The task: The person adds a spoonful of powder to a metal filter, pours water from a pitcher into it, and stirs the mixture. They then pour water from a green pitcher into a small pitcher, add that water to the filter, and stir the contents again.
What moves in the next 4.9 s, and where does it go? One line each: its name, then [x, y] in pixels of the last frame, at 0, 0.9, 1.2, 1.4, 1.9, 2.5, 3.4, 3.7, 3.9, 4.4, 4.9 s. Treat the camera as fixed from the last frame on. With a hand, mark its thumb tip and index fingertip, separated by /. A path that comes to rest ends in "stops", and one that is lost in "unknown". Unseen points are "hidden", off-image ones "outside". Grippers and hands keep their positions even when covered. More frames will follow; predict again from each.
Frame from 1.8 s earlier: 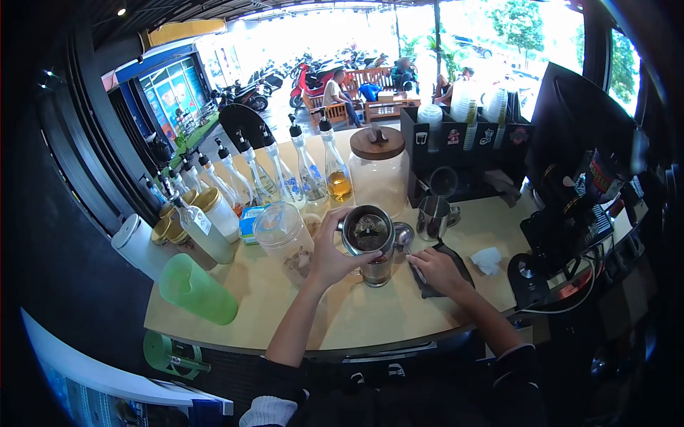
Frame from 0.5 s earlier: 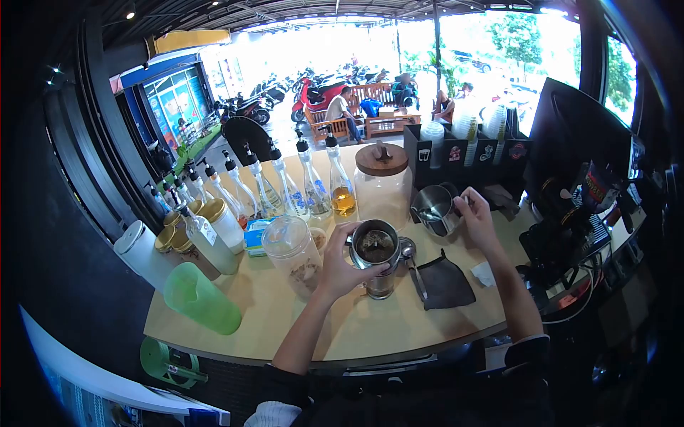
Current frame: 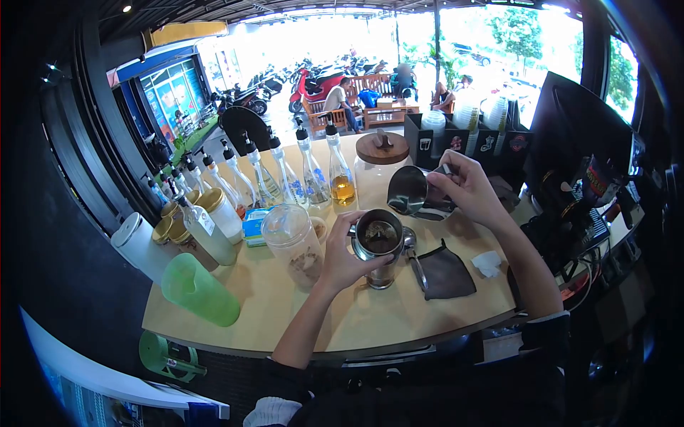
small steel pitcher: [419, 193] [405, 198] [406, 199] [403, 198] [402, 197] [405, 196] [412, 197] stops
right hand: [430, 170]/[443, 177] [404, 181]/[421, 179] [405, 182]/[420, 180] [404, 184]/[419, 181] [400, 187]/[413, 179] [405, 181]/[418, 178] [412, 183]/[430, 178] [407, 182]/[425, 177] [406, 183]/[421, 176] [413, 190]/[426, 180] [407, 184]/[424, 177]

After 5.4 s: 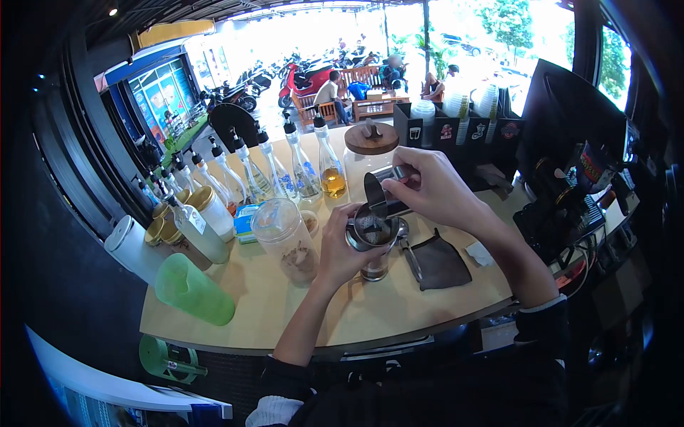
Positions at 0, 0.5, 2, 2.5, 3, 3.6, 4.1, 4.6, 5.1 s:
small steel pitcher: [389, 192] [398, 192] [447, 206] stops
metal spoon: [410, 251] [410, 251] [409, 244] [434, 211] [403, 230] [402, 240] [392, 238] stops
right hand: [387, 180]/[406, 171] [400, 184]/[413, 173] [412, 252]/[403, 246] [437, 216]/[432, 212] [404, 246]/[400, 235] [402, 252]/[398, 242] [410, 257]/[398, 251] [391, 248]/[388, 238] [393, 242]/[387, 235]

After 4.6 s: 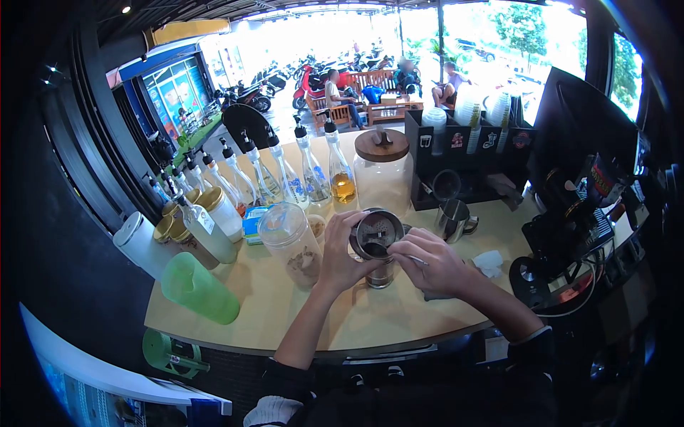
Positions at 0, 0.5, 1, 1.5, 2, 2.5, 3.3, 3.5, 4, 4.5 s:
metal spoon: [393, 253] [391, 252] [395, 249] [394, 253] [395, 252] [435, 223] [417, 256] [414, 256] [416, 262] [416, 262]
right hand: [395, 258]/[393, 248] [397, 252]/[391, 245] [401, 248]/[398, 244] [401, 253]/[397, 246] [400, 252]/[396, 246] [445, 218]/[438, 215] [423, 258]/[414, 248] [425, 265]/[414, 255] [471, 216]/[469, 216] [466, 203]/[468, 207]

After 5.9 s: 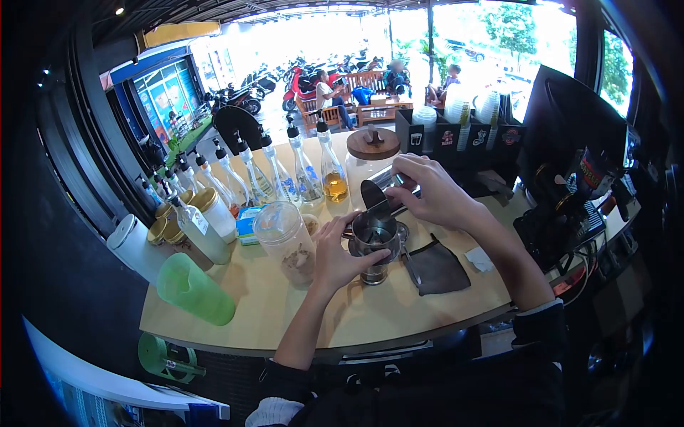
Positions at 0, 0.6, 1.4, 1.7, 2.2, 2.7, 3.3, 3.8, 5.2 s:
metal coffee filter: [374, 234] [374, 234] [370, 230] [370, 232] [365, 227] [365, 224] [362, 221] [363, 224] [368, 236]
small steel pitcher: [386, 194] [388, 195] [395, 195] [384, 194] [385, 199] [402, 193] [434, 207] [442, 220] [440, 220]
left hand: [383, 249]/[359, 211] [383, 251]/[358, 212] [380, 245]/[356, 206] [381, 245]/[356, 206] [378, 243]/[356, 204] [375, 242]/[352, 202] [374, 237]/[348, 197] [374, 240]/[350, 201] [359, 252]/[321, 220]
right hand: [390, 190]/[399, 176] [391, 189]/[401, 176] [398, 193]/[408, 180] [386, 193]/[400, 180] [390, 201]/[401, 184] [407, 196]/[417, 182] [445, 190]/[454, 194] [457, 208]/[460, 214] [421, 255]/[423, 243]

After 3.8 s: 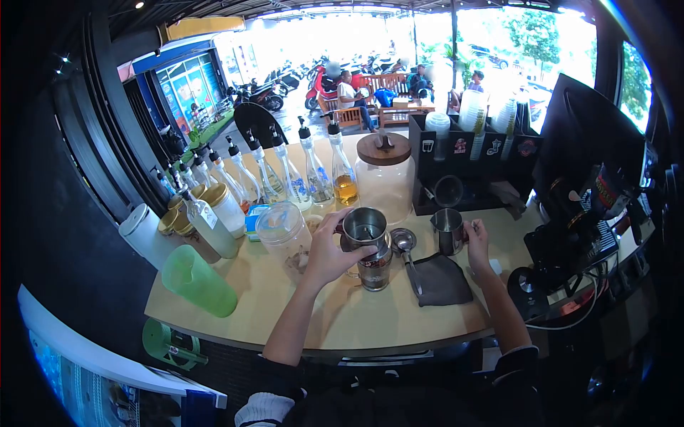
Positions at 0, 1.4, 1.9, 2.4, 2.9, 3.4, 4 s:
metal coffee filter: [364, 231] [366, 248] stops
clear plastic powder jar: [285, 239] [285, 239] [293, 245] [307, 263] [315, 262] stops
left hand: [373, 247]/[353, 206] [356, 259]/[320, 225] [301, 268]/[273, 231] [310, 292]/[289, 249] stops
right hand: [466, 219]/[468, 226] [424, 266]/[426, 254] [349, 238]/[350, 233] [295, 256]/[298, 254] [313, 273]/[314, 263] [314, 272]/[316, 260] [309, 275]/[309, 272]

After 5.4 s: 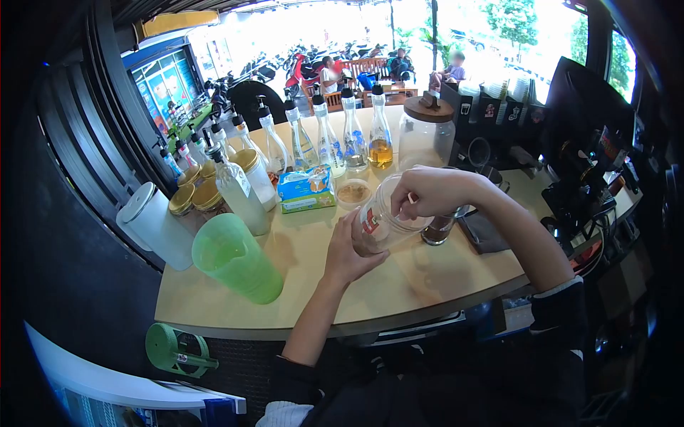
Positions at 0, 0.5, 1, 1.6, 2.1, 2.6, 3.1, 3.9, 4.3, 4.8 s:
clear plastic powder jar: [387, 215] [386, 214] [385, 213] [377, 206] [376, 200] stops
translucent plastic spoon: [398, 217] [400, 217] [400, 214] [400, 186] [443, 146] [474, 162] [479, 166] [477, 178] [473, 178] [401, 162]
left hand: [385, 251]/[357, 207] [385, 251]/[357, 207] [386, 251]/[357, 207] [385, 249]/[354, 208] [396, 244]/[368, 207] stops
right hand: [406, 212]/[400, 213] [413, 213]/[405, 211] [417, 209]/[408, 206] [430, 178]/[419, 177] [473, 144]/[462, 146] [497, 166]/[487, 161] [495, 174]/[490, 167] [499, 191]/[491, 178] [501, 192]/[487, 179] [428, 160]/[420, 159]

